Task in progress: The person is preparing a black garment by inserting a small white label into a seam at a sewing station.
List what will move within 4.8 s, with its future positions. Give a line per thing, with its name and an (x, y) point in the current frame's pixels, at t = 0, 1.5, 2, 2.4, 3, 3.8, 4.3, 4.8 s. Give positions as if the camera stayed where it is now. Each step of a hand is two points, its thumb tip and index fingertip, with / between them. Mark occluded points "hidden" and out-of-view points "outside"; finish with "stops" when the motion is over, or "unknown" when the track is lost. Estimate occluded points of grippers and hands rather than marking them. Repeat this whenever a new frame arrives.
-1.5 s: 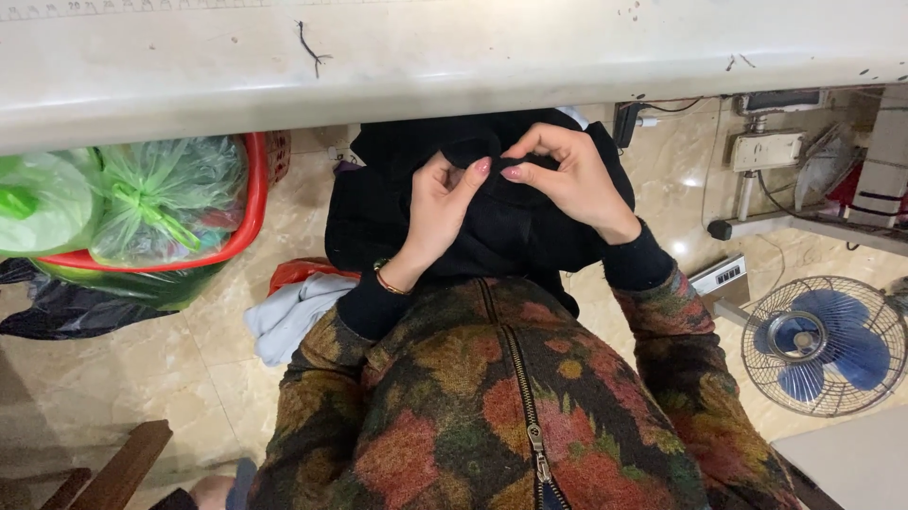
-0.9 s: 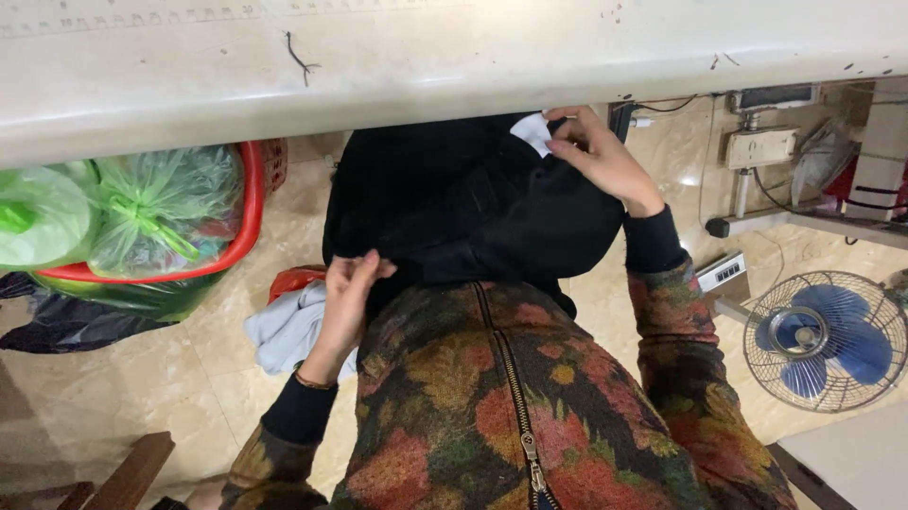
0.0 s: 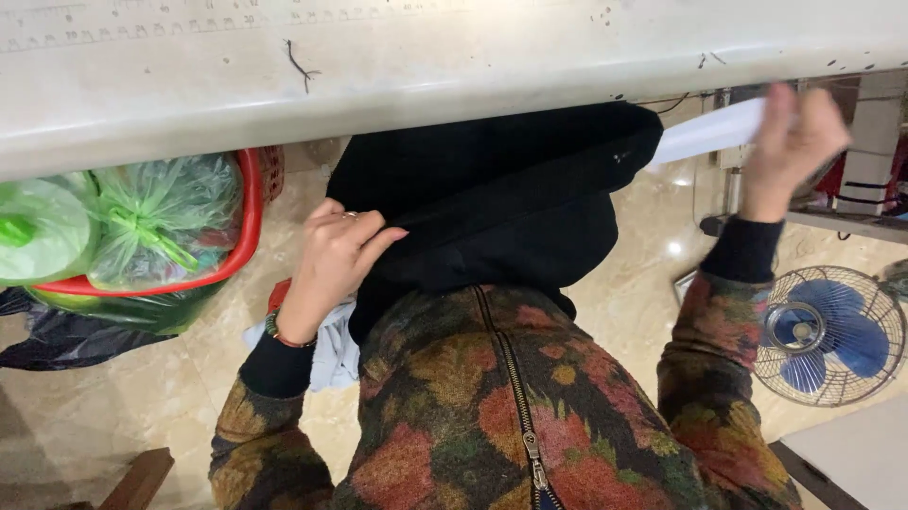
black garment: (482, 201) (467, 207) (470, 210) (432, 207) stops
white fabric strip: (709, 132) (573, 176) (648, 154) (586, 178) (546, 179) (538, 191) (522, 184) (516, 188)
metal safety pin: hidden hidden hidden (550, 154) (525, 161) (510, 171) (500, 170) (502, 172)
left hand: (403, 230)/(365, 249) (374, 206)/(348, 199) (430, 189)/(422, 168) (528, 174)/(543, 156) (508, 171)/(513, 161) (492, 163)/(503, 172) (489, 158)/(497, 178) (495, 158)/(499, 181)
right hand: (785, 81)/(777, 127) (584, 165)/(612, 179) (669, 146)/(692, 162) (592, 166)/(619, 186) (539, 173)/(544, 169) (531, 210)/(517, 183) (512, 179)/(515, 170) (512, 179)/(505, 174)

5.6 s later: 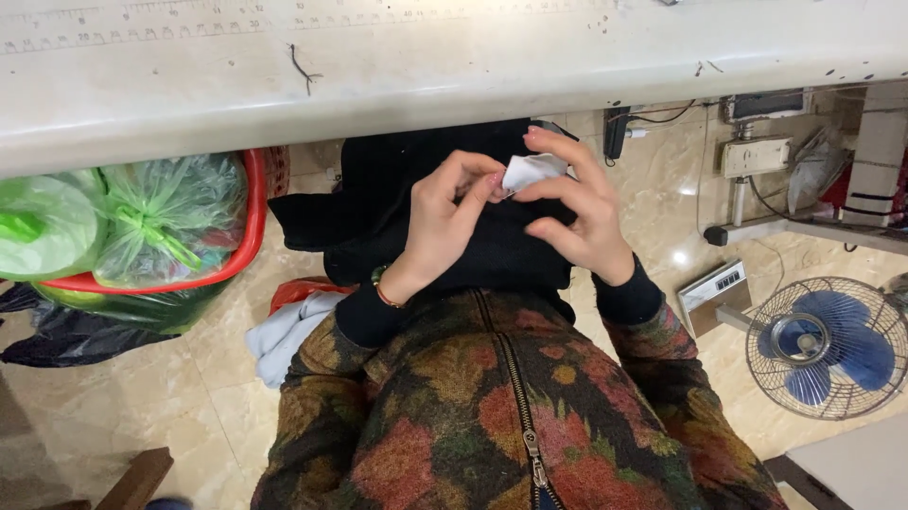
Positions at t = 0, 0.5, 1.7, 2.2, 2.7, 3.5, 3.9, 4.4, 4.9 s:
white fabric strip: (532, 171) (538, 185) (528, 191) (519, 190) (540, 186) (515, 187) (513, 186) (532, 175) (529, 179)
metal safety pin: (504, 191) (513, 186) (511, 181) (509, 180) (509, 175) (504, 178) (506, 179) (506, 166) (504, 171)
left hand: (492, 174)/(501, 169) (499, 178)/(504, 171) (499, 174)/(510, 182) (500, 175)/(511, 186) (475, 163)/(507, 169) (495, 164)/(495, 194) (498, 166)/(495, 199) (472, 156)/(496, 185) (490, 165)/(501, 179)
right hand: (523, 226)/(518, 197) (544, 165)/(547, 164) (519, 183)/(517, 183) (515, 185)/(511, 186) (521, 181)/(522, 163) (509, 178)/(509, 177) (513, 176)/(520, 186) (523, 176)/(520, 164) (517, 173)/(515, 166)

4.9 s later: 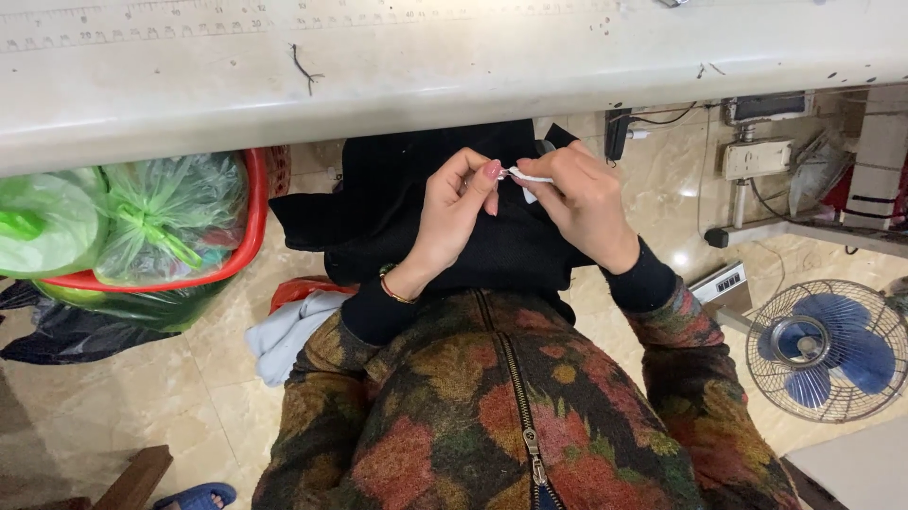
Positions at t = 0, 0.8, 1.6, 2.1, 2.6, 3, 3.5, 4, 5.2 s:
black garment: (433, 210) (433, 210) (433, 210) (433, 210) (451, 213) (462, 217) (462, 219) (460, 226) (467, 226)
white fabric strip: (531, 180) (528, 186) (526, 190) (527, 197) (556, 205) (561, 193) (543, 195) (525, 194) (518, 181)
metal safety pin: (505, 171) (499, 175) (501, 181) (501, 190) (543, 192) (522, 187) (500, 189) hidden hidden
left hand: (492, 165)/(502, 180) (486, 165)/(495, 177) (493, 170)/(502, 198) (488, 172)/(495, 208) (388, 139)/(377, 148) (461, 189)/(461, 170) (463, 185)/(467, 168) (478, 201)/(489, 173) (473, 178)/(478, 160)
right hand: (518, 174)/(516, 166) (500, 190)/(500, 176) (510, 193)/(526, 182) (503, 206)/(511, 185) (552, 202)/(555, 192) (542, 183)/(540, 177) (520, 190)/(520, 184) (502, 189)/(505, 173) (493, 170)/(497, 172)

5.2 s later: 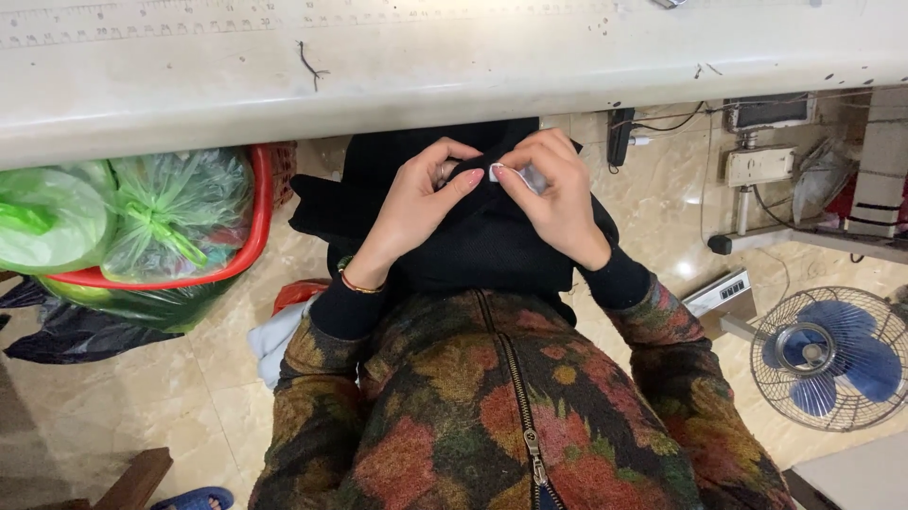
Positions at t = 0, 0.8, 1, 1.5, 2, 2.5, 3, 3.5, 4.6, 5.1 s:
black garment: (468, 221) (466, 224) (465, 223) (466, 223) (469, 226) (468, 217) (465, 209) (462, 194) (470, 207) (477, 215)
white fabric strip: (519, 177) (530, 179) (525, 185) (532, 190) (531, 195) (544, 212) (537, 221) (628, 285) (556, 233) (555, 212)
left hand: (475, 174)/(479, 157) (490, 200)/(492, 172) (490, 198)/(494, 172) (491, 201)/(493, 175) (502, 212)/(494, 179) (488, 214)/(488, 199) (498, 226)/(502, 205) (537, 272)/(534, 258) (506, 222)/(507, 200) (487, 190)/(482, 185)
right hand: (494, 166)/(498, 168) (500, 183)/(521, 165) (503, 186)/(515, 173) (512, 193)/(514, 184) (511, 204)/(500, 179) (521, 213)/(510, 200) (512, 226)/(508, 211) (599, 297)/(583, 288) (540, 221)/(529, 217) (543, 197)/(526, 176)

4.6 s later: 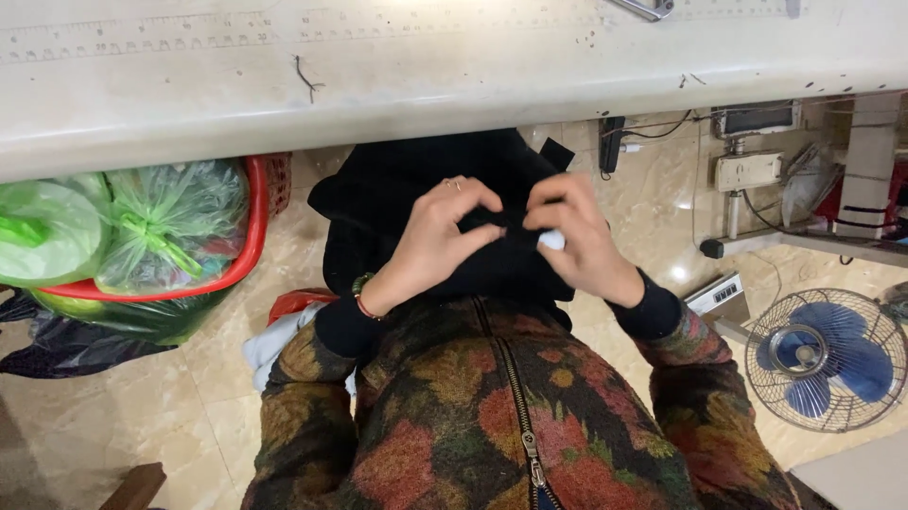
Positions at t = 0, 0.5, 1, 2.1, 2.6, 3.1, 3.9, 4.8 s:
black garment: (465, 215) (472, 224) (474, 223) (450, 209) (452, 199) (461, 209) (467, 208) (480, 217)
white fabric strip: (550, 241) (549, 220) (564, 201) (566, 201) (569, 201) (572, 201) (571, 205) (556, 210)
left hand: (501, 230)/(502, 208) (482, 199)/(477, 194) (463, 189)/(458, 188) (533, 320)/(497, 253) (522, 285)/(517, 276) (509, 274)/(480, 255) (516, 271)/(496, 260) (503, 249)/(493, 247)
right hand: (534, 228)/(524, 225) (537, 206)/(520, 185) (571, 177)/(571, 174) (539, 296)/(549, 281) (539, 291)/(543, 288) (533, 274)/(539, 268) (532, 274)/(534, 268) (534, 258)/(543, 255)

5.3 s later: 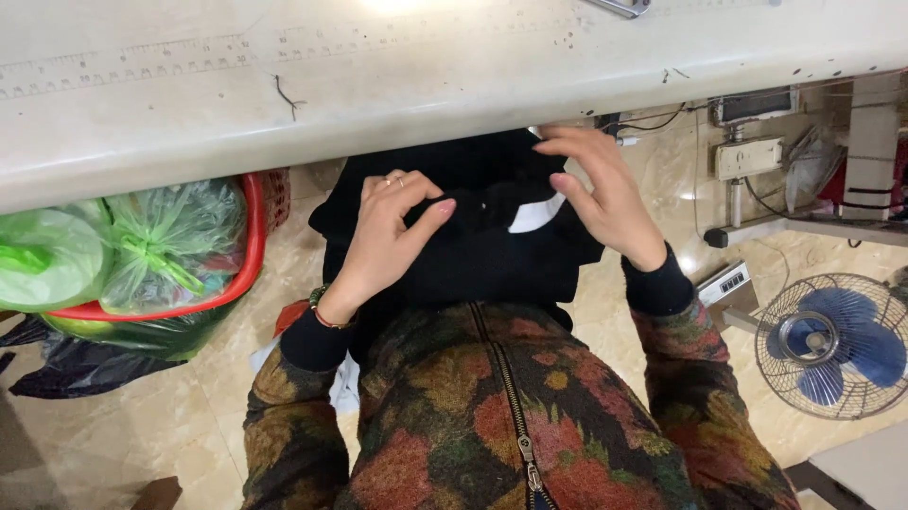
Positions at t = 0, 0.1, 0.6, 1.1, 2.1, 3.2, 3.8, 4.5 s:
left hand: (450, 203)/(445, 216) (441, 197)/(436, 216) (462, 211)/(448, 234) (461, 210)/(443, 237) (440, 208)/(445, 209) (444, 193)/(452, 200) (451, 200)/(457, 201) (455, 207)/(464, 199)
right hand: (551, 173)/(538, 149) (567, 162)/(568, 154) (513, 187)/(526, 198) (562, 163)/(570, 171) (473, 213)/(467, 199) (471, 207)/(465, 194) (471, 200)/(464, 199) (478, 206)/(471, 200)

